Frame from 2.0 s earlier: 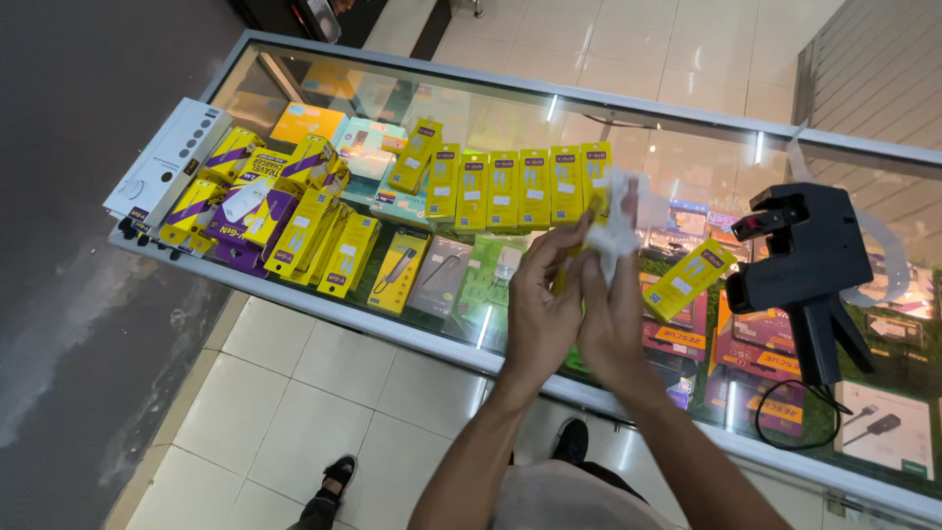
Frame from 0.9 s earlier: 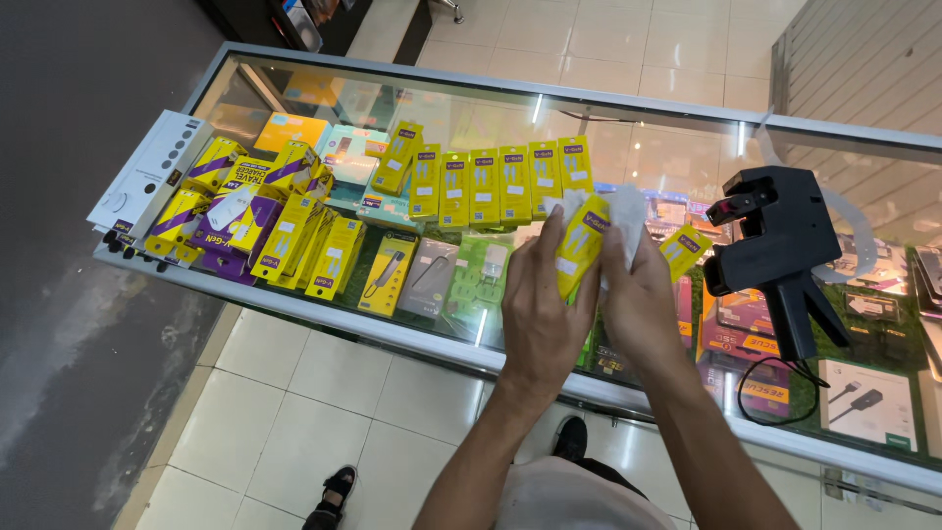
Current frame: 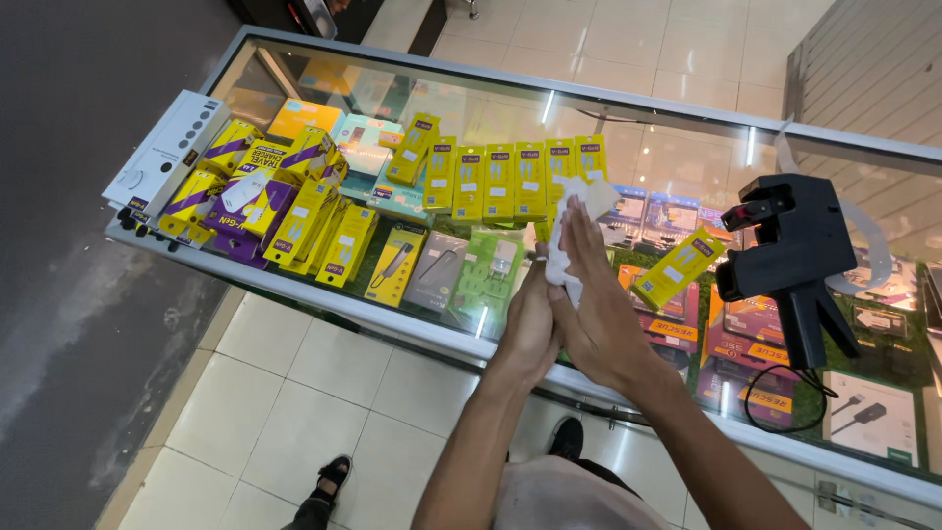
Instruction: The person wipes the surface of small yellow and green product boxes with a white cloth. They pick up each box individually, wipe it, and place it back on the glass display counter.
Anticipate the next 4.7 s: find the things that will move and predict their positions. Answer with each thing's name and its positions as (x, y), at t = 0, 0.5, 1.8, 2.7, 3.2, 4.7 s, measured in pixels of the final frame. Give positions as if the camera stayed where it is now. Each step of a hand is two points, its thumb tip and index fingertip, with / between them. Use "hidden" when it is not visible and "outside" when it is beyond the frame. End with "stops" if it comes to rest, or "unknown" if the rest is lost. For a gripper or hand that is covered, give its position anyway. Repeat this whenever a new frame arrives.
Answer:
white cloth: (568, 236) (525, 276) (472, 241) (589, 213) (726, 234) (607, 222)
small yellow cable box: (546, 236) (504, 220) (335, 248) stops
small yellow cable box: (679, 268) (679, 268) (679, 268) (679, 268) (667, 253) (572, 225)
left hand: (537, 255)/(567, 250) (501, 236)/(535, 234) (361, 268)/(328, 261) (553, 250)/(540, 222) (654, 289)/(644, 253) (558, 267)/(556, 225)
right hand: (560, 294)/(558, 231) (526, 328)/(513, 270) (498, 241)/(481, 212) (612, 216)/(588, 200) (754, 221)/(732, 194) (610, 236)/(611, 196)

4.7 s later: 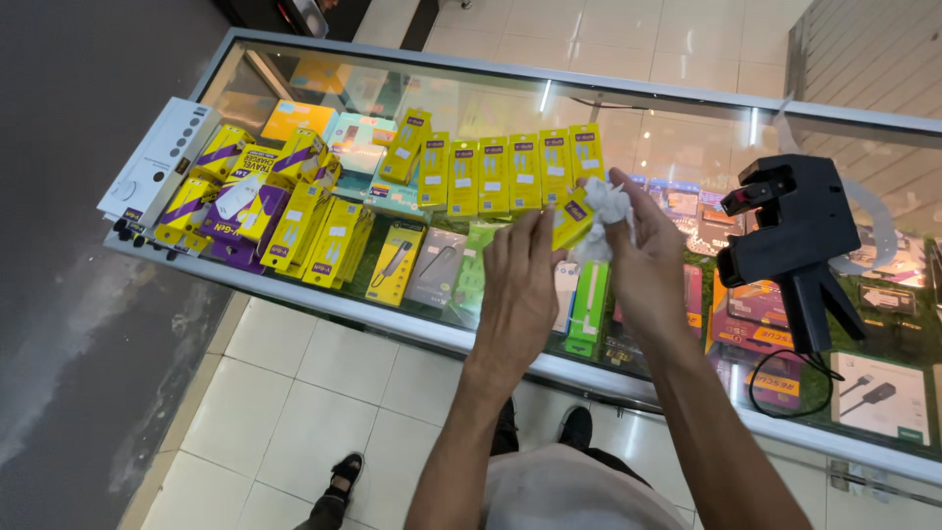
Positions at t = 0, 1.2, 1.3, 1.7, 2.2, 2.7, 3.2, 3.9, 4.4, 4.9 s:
white cloth: (605, 215) (600, 237) (609, 226) (586, 262) (580, 206) (583, 227) (507, 303) (521, 299) (498, 280) (558, 239)
small yellow cable box: (568, 221) (557, 221) (575, 221) (581, 213) (543, 250) (510, 282) (445, 274) (383, 262) (329, 216) (324, 242)
left hand: (557, 263)/(553, 220) (541, 256)/(540, 210) (557, 255)/(554, 207) (570, 252)/(564, 195) (559, 271)/(541, 203) (497, 307)/(489, 236) (480, 273)/(436, 256) (411, 299)/(398, 261) (369, 265)/(336, 220) (412, 206)/(387, 174)
right hand: (608, 230)/(608, 189) (603, 253)/(604, 227) (588, 254)/(590, 226) (566, 284)/(565, 251) (588, 279)/(541, 261) (625, 253)/(583, 233) (518, 277)/(488, 260) (494, 248)/(464, 256) (463, 231)/(459, 239) (528, 221)/(543, 194)

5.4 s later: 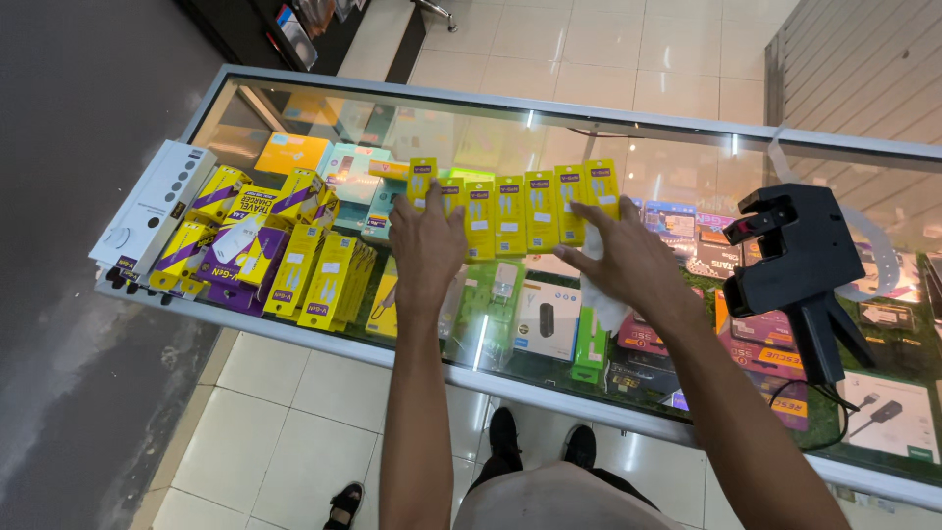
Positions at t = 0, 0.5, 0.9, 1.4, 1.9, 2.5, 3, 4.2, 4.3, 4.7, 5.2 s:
white cloth: (599, 283) (637, 296) (567, 290) (580, 258) (634, 274) (634, 274) (623, 259) (615, 239) (606, 251) (648, 240) (625, 276)
small yellow cable box: (421, 183) (470, 265) (450, 277) (563, 279) (604, 275) (581, 276) (575, 275) (574, 296) (571, 305) (593, 259) (571, 277)
small yellow cable box: (450, 199) (510, 275) (526, 304) stops
small yellow cable box: (480, 219) (541, 268) (561, 289) stops
small yellow cable box: (509, 215) (573, 258) (598, 276) stops
small yellow cable box: (540, 211) (602, 244) (643, 271) stops
small yellow cable box: (571, 203) (627, 220) (680, 263) stops
small yellow cable box: (602, 191) (653, 203) (673, 225) stops
left hand: (461, 214)/(439, 191) (539, 303)/(481, 267) (471, 309)/(449, 277) (580, 302)/(566, 247) (611, 300)/(614, 244) (577, 323)/(553, 247) (568, 322)/(541, 247) (597, 311)/(534, 232) (593, 310)/(534, 234) (605, 298)/(538, 232) (614, 313)/(583, 255)
right hand: (566, 262)/(579, 217) (604, 273)/(624, 228) (591, 302)/(579, 244) (582, 296)/(586, 241) (624, 300)/(639, 261) (638, 280)/(626, 235) (629, 277)/(616, 242) (616, 306)/(569, 259) (608, 317)/(560, 267) (649, 253)/(630, 220) (594, 290)/(593, 288)

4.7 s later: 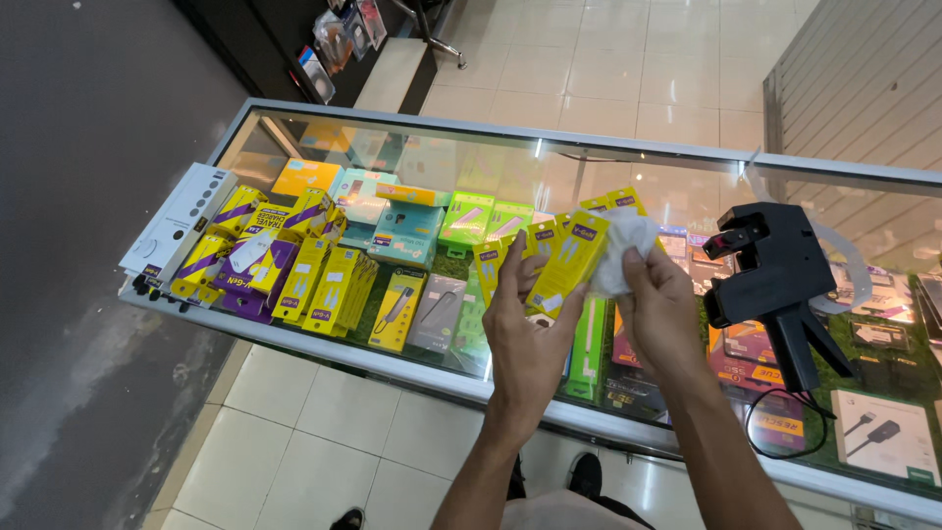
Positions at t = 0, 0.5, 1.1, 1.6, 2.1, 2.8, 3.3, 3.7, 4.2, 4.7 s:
white cloth: (624, 250) (602, 282) (550, 255) (547, 266) (576, 303) (609, 306) (586, 302) (567, 318) (617, 291) (596, 284)
small yellow cable box: (568, 264) (552, 283) hidden hidden (495, 292) (493, 300) (497, 291) (502, 286) (521, 286) (562, 289)
left hand: (581, 300)/(519, 240) (591, 316)/(565, 264) (549, 275)/(551, 256) (499, 269)/(554, 269) (488, 273)/(511, 272) (507, 286)/(511, 291) (508, 283)/(511, 282) (515, 278)/(523, 280) (553, 315)/(507, 269) (588, 302)/(558, 263)
right hand: (624, 262)/(607, 233) (573, 295)/(573, 294) (556, 312)/(536, 266) (552, 345)/(520, 300) (603, 354)/(584, 329) (627, 329)/(622, 309) (543, 356)/(565, 320) (542, 358)/(550, 337) (607, 308)/(624, 275) (588, 325)/(590, 289)

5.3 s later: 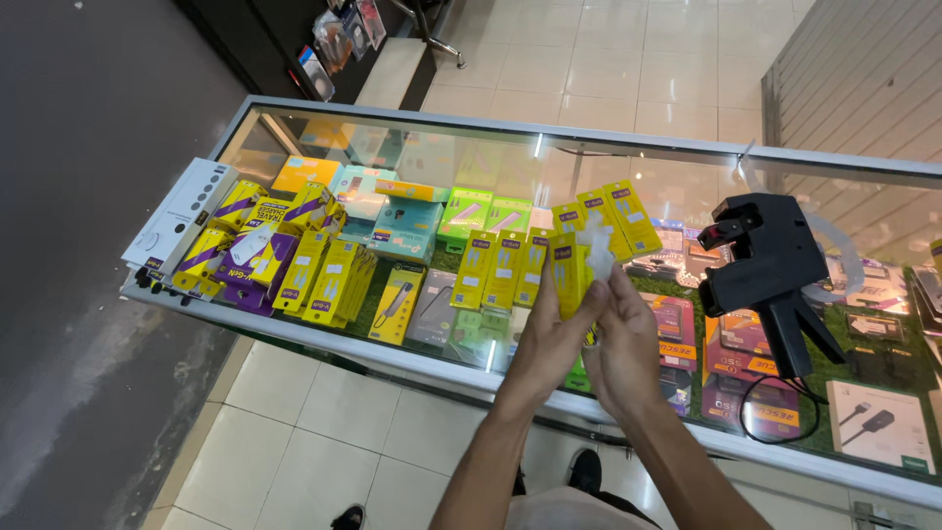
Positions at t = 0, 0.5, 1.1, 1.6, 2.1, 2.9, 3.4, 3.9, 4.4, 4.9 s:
white cloth: (598, 247) (600, 229) (609, 273) (597, 275) (600, 268) (550, 307) (590, 273) (535, 287) (509, 284) (510, 284)
small yellow cable box: (570, 275) (571, 268) (565, 263) (575, 308) (560, 295) (527, 327) (484, 297) (353, 277) (353, 163) (300, 235)
left hand: (601, 286)/(559, 242) (586, 283)/(550, 262) (578, 287)/(552, 250) (570, 320)/(600, 294) (554, 327)/(592, 291) (547, 335)/(524, 256) (495, 325)/(478, 267) (374, 284)/(348, 261) (364, 194)/(356, 148) (314, 266)/(295, 234)
right hand: (586, 305)/(590, 270) (611, 264)/(608, 228) (621, 276)/(616, 229) (613, 291)/(584, 268) (582, 285)/(568, 275) (567, 331)/(539, 287) (608, 298)/(594, 256) (540, 301)/(530, 271) (494, 291)/(506, 287) (499, 292)/(509, 284)

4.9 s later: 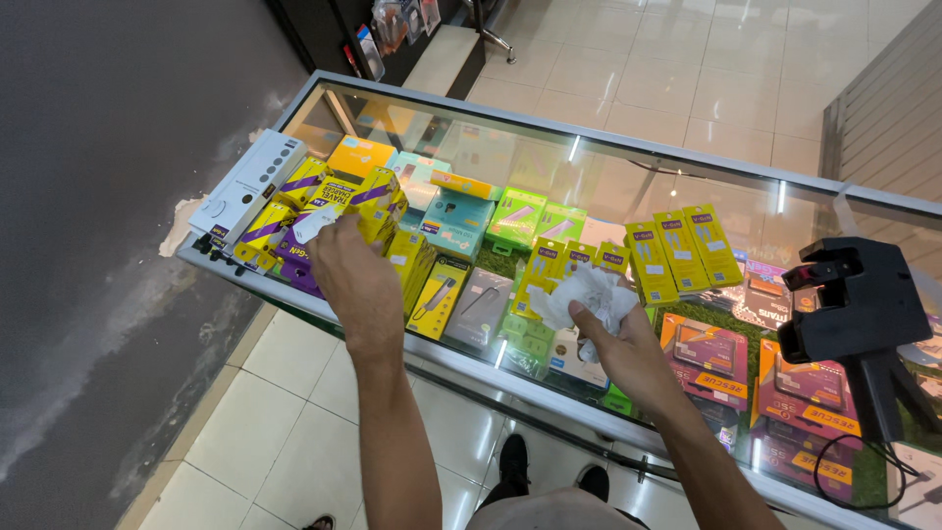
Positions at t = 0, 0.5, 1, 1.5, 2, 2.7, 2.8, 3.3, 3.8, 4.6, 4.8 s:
white cloth: (583, 299) (604, 293) (621, 304) (607, 296) (607, 300) (603, 289) (647, 270) (661, 296) (693, 268) (614, 288) (623, 293)
small yellow cable box: (371, 221) (370, 229) (370, 230) (361, 247) stops
small yellow cable box: (537, 275) (537, 275) (537, 275) (537, 275) (548, 262) (566, 274) (610, 272) (625, 303) (643, 273) (639, 263) hidden
left hand: (379, 254)/(363, 219) (418, 253)/(403, 228) (379, 257)/(362, 231) (485, 257)/(467, 229) (573, 293)/(577, 271) (569, 307)/(563, 277) (609, 307)/(602, 282) (647, 303)/(656, 283) (637, 310)/(648, 288) (623, 327)/(585, 241) (628, 328)/(582, 243)
right hand: (573, 307)/(578, 297) (596, 310)/(597, 287) (620, 317)/(611, 289) (619, 329)/(597, 277) (611, 327)/(607, 296) (612, 314)/(616, 280) (622, 310)/(632, 274) (668, 326)/(682, 291) (694, 288)/(687, 250) (645, 323)/(614, 290) (645, 326)/(619, 293)

